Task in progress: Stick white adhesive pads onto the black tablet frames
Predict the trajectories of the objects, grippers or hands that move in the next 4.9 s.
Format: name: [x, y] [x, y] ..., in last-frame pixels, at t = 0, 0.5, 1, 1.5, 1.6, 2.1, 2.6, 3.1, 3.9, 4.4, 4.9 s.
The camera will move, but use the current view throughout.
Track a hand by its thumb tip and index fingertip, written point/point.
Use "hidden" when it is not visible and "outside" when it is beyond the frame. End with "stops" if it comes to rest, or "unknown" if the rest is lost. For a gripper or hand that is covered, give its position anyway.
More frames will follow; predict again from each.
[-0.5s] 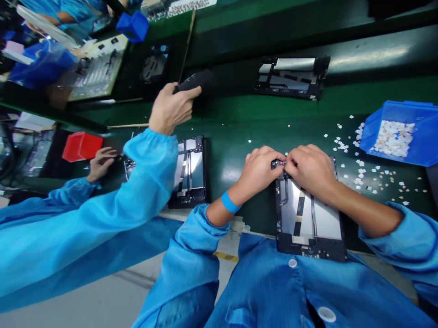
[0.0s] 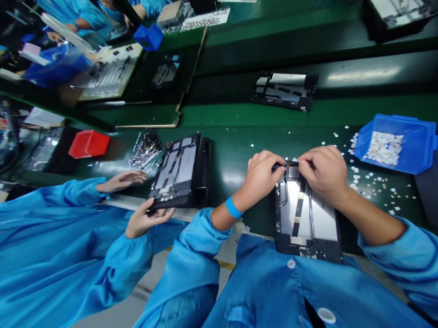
left hand: [282, 168]/[286, 166] [288, 174]/[287, 177] [280, 169]/[281, 174] [281, 176]/[281, 178] [281, 176]/[281, 178] [284, 165]/[283, 170] [282, 165]/[283, 169] [283, 163]/[283, 168] [281, 165]/[282, 168] [282, 164]/[281, 159] [283, 165]/[285, 159]
right hand: [301, 160]/[299, 165] [299, 181]/[292, 183] [302, 170]/[290, 164] stops

